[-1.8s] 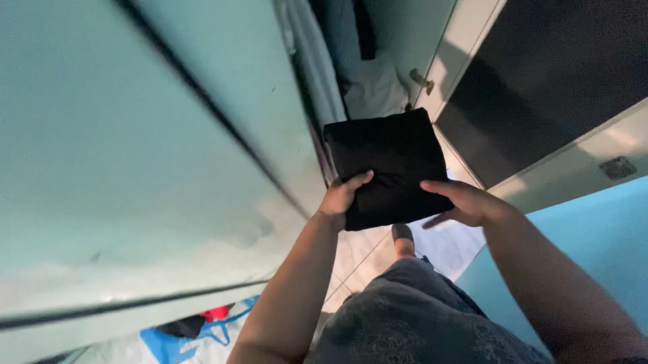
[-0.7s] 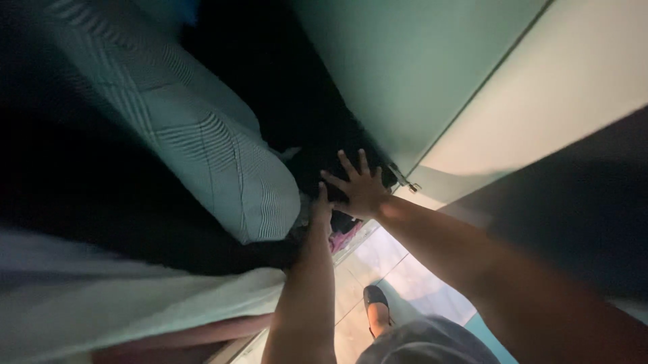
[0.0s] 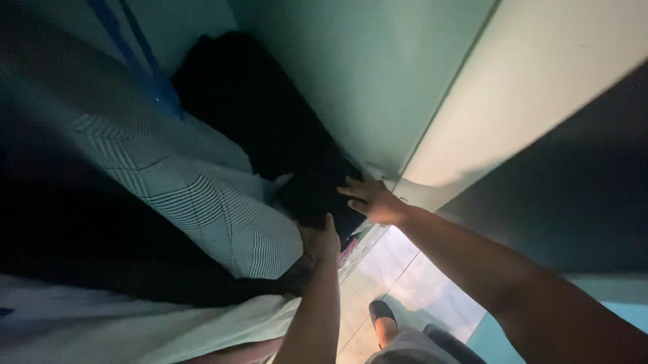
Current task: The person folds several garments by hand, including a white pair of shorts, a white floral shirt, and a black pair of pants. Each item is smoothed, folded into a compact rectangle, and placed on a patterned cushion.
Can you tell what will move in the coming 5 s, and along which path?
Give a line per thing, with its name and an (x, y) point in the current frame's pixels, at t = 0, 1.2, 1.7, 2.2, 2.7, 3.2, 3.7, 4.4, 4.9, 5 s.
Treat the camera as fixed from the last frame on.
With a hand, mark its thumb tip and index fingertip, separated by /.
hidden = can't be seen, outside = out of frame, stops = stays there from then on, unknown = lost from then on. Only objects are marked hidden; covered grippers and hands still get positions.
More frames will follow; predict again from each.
folded black garment: (320, 196) outside outside hidden hidden hidden hidden hidden hidden hidden
mirrored wardrobe door: (567, 192) outside outside outside stops
left hand: (329, 216)/(294, 222) outside unknown
right hand: (351, 206)/(341, 190) outside outside outside outside outside outside outside outside outside

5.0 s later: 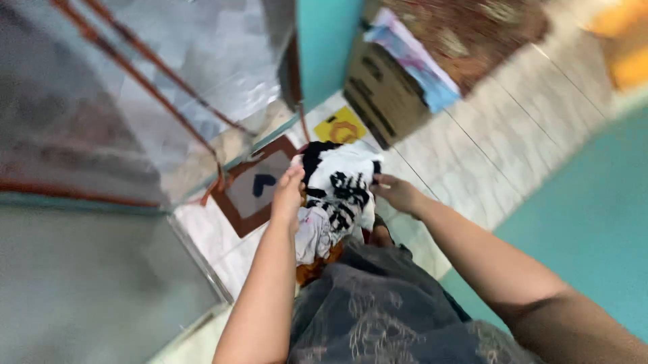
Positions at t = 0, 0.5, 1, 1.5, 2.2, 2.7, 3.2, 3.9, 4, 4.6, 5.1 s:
white elastic-waist shorts: (339, 164) (339, 164) (315, 163) (321, 139) hidden outside outside hidden hidden outside outside
left hand: (301, 175)/(302, 170) (296, 197)/(292, 200) (299, 210)/(296, 210) (314, 207)/(308, 204) (324, 178)/(279, 135) (37, 318)/(38, 274) (368, 343)/(340, 217) outside/(9, 153) (193, 240)/(187, 170) (76, 338)/(70, 338) outside
right hand: (373, 190)/(374, 181) (339, 162)/(339, 156) (330, 180)/(324, 172) (334, 135)/(334, 130) (327, 24)/outside (313, 118)/(275, 126) (219, 226)/(210, 231) (139, 199)/(125, 201) (112, 201)/(96, 206) outside (25, 10)/(25, 87)

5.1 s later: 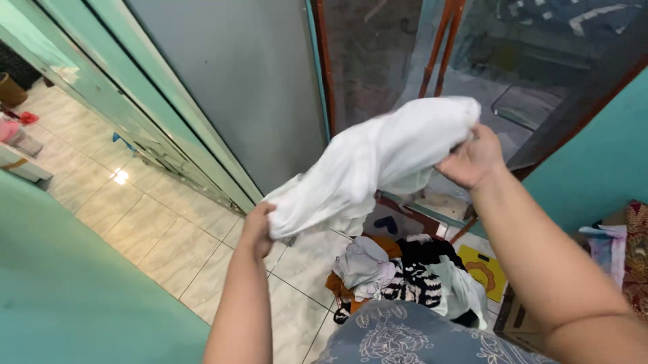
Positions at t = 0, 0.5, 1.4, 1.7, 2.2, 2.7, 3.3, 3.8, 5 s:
white elastic-waist shorts: (359, 167) (322, 220) (334, 155) (343, 188) (327, 189) (295, 141) (265, 161) (296, 223) (315, 166)
left hand: (272, 205)/(282, 203) (333, 157)/(348, 142) (270, 156)/(273, 150) (292, 182)/(275, 169) (266, 153)/(255, 139) (157, 155)/(122, 164) (151, 157)/(156, 137) (286, 152)/(289, 155) (254, 108)/(234, 111)
right hand: (464, 108)/(430, 113) (349, 248)/(347, 231) (408, 114)/(411, 113) (401, 129)/(394, 100) (387, 109)/(369, 95) (434, 23)/(434, 22) (365, 34)/(358, 16) (280, 175)/(272, 148) (381, 90)/(381, 83)

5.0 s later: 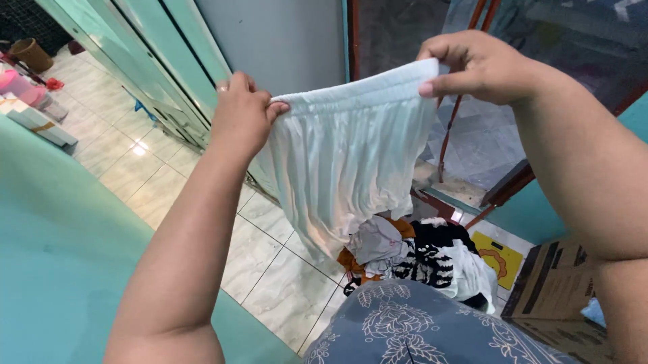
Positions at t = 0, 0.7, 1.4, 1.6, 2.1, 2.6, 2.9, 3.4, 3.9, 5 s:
white elastic-waist shorts: (344, 167) (354, 180) (349, 168) (339, 180) (307, 184) (324, 194) (330, 186) (350, 176) (367, 168) outside
left hand: (286, 107)/(266, 109) (292, 162)/(273, 155) (284, 135)/(288, 139) (271, 120)/(279, 127) (238, 97)/(248, 100) (273, 107)/(269, 115) (289, 107)/(280, 114) (331, 116)/(327, 127) (365, 145)/(355, 114) (512, 242)/(530, 232)
right hand: (419, 94)/(418, 87) (403, 74)/(409, 60) (411, 78)/(418, 58) (406, 123)/(402, 105) (358, 149)/(338, 142) (303, 113)/(298, 93) (309, 96)/(304, 80) (333, 89)/(345, 77) (358, 98)/(370, 59) outside

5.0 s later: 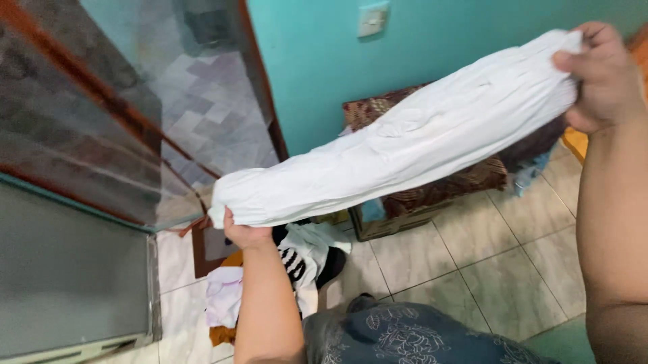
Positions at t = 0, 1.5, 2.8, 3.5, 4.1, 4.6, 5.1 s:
white elastic-waist shorts: (395, 147) (381, 149) (429, 116) (412, 85) (414, 137) (438, 121) (436, 120)
left hand: (227, 204)/(236, 180) (342, 181)/(327, 187) (414, 148)/(401, 160) (368, 168)/(354, 187) (386, 180)/(372, 191) (381, 162)/(391, 164) (374, 153)/(356, 149)
right hand: (559, 58)/(575, 36) (485, 71)/(481, 63) (462, 97)/(456, 76) (465, 38)/(441, 47) (466, 121)/(469, 103) (412, 178)/(394, 142) (482, 45)/(476, 31)

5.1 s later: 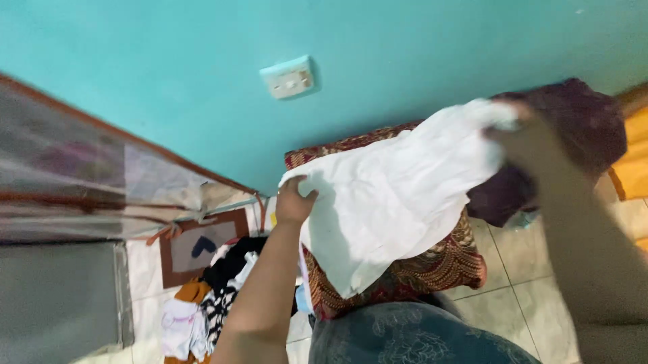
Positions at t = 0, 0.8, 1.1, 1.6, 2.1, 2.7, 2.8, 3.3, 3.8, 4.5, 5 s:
white elastic-waist shorts: (390, 192) (412, 189) (378, 210) (369, 211) (338, 225) (341, 227) (341, 229) (338, 228) (388, 210) (514, 199) (519, 209)
left hand: (315, 192)/(299, 177) (302, 223)/(315, 216) (321, 238)/(325, 236) (322, 230)/(298, 228) (283, 228)/(296, 219) (320, 227)/(302, 238) (320, 229)/(304, 238) (307, 229)/(303, 224) (321, 227)/(335, 233) (486, 197)/(454, 166) (480, 205)/(455, 179)
right hand: (483, 131)/(490, 106) (542, 113)/(560, 87) (426, 190)/(430, 155) (427, 183)/(456, 161) (348, 251)/(336, 208) (340, 244)/(329, 223) (351, 212)/(353, 194) (353, 223)/(355, 212) (420, 213)/(402, 208) (535, 219)/(512, 202) (528, 236)/(521, 233)

